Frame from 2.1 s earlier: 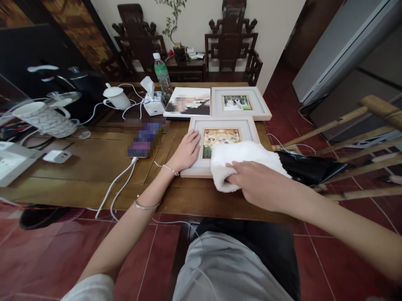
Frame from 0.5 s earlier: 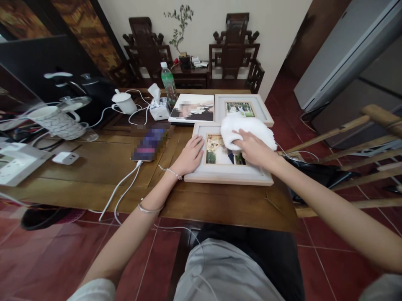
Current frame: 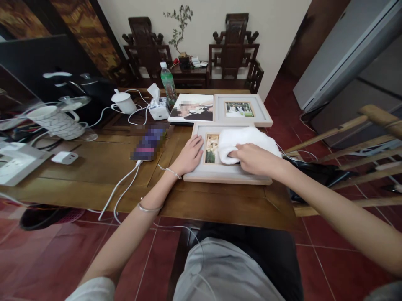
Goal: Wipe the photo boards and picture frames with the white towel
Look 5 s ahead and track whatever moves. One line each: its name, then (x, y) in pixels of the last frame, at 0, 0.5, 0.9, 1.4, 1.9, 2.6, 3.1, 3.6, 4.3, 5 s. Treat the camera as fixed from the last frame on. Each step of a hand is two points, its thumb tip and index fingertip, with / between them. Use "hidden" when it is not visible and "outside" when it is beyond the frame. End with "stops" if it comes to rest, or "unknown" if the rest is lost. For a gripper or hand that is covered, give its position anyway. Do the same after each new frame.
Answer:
white towel: (247, 145) (238, 157) (240, 124) (234, 168) (226, 133) (245, 163) (227, 164) (221, 153) (218, 124) (269, 130)
left hand: (202, 150)/(205, 141) (202, 150)/(205, 141) (202, 150)/(205, 141) (201, 150)/(205, 140) (202, 146)/(205, 137) (202, 143)/(204, 138) (199, 140)/(204, 138) unknown
right hand: (244, 158)/(232, 161) (242, 172)/(222, 172) (236, 139)/(223, 135) (234, 184)/(223, 192) (217, 147)/(207, 142) (234, 180)/(224, 180) (211, 183)/(205, 181) (202, 169)/(197, 163) (206, 134)/(202, 134) (261, 140)/(253, 143)

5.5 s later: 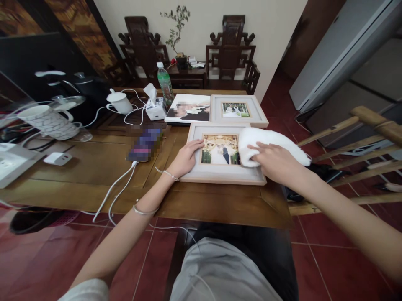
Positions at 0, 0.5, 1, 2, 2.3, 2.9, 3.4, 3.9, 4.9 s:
white towel: (270, 147) (260, 126) (278, 161) (248, 162) (278, 163) (248, 122) (254, 163) (243, 141) (244, 165)
right hand: (264, 160)/(253, 161) (252, 137)/(246, 138) (263, 177)/(257, 178) (231, 178)/(228, 181) (270, 180)/(260, 181) (244, 134)/(237, 132) (248, 179)/(239, 181) (238, 155)/(225, 150) (247, 183)/(226, 181)

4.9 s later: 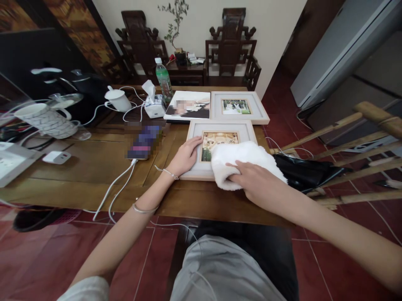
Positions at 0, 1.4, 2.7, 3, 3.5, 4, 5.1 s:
white towel: (245, 163) (230, 153) (261, 161) (213, 161) (221, 117) (231, 120) (241, 159)
left hand: (196, 149)/(204, 141) (197, 147)/(203, 140) (200, 143)/(203, 137) (192, 136)/(198, 131) (201, 143)/(201, 134) (198, 147)/(202, 142) (195, 143)/(200, 135)
right hand: (248, 181)/(227, 179) (225, 168)/(211, 167) (245, 177)/(235, 180) (199, 176)/(196, 177) (208, 129)/(204, 130) (224, 130)/(218, 132) (234, 178)/(222, 177)

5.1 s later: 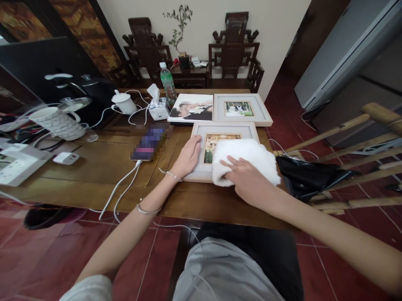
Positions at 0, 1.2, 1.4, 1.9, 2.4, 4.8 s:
white towel: (244, 161) (249, 148) (251, 172) (240, 125) (239, 166) (264, 174)
picture frame with golden wedding photo: (224, 149) (224, 149) (224, 149) (224, 149) (224, 149) (260, 101)
right hand: (236, 180)/(224, 179) (243, 165)/(234, 163) (247, 189)/(231, 189) (231, 140)/(219, 135) (238, 180)/(224, 188) (302, 117)/(305, 108)

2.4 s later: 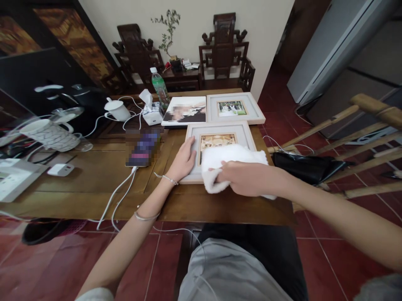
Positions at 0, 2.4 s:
white towel: (234, 166) (259, 171)
picture frame with golden wedding photo: (219, 147) (250, 99)
right hand: (234, 179)/(221, 188) (291, 113)/(294, 104)

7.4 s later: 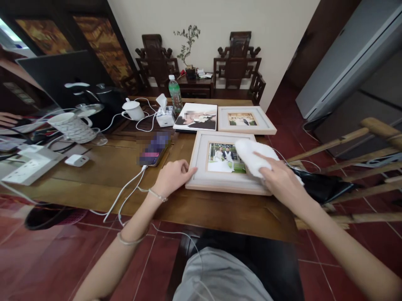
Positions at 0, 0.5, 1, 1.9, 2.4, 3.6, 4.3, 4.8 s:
white towel: (261, 158) (256, 162) (228, 134) (263, 155) (269, 180) (259, 174) (224, 133) (267, 139)
left hand: (199, 170)/(191, 173) (197, 159)/(203, 148) (199, 159)/(207, 151) (195, 161)/(207, 154) (198, 158)/(208, 149) stops
right hand: (268, 173)/(258, 177) (257, 179)/(243, 181) (224, 145)/(216, 144) (260, 168)/(248, 168) (275, 202)/(251, 201) (265, 193)/(244, 189) (217, 143)/(211, 143) (264, 146)/(253, 148)

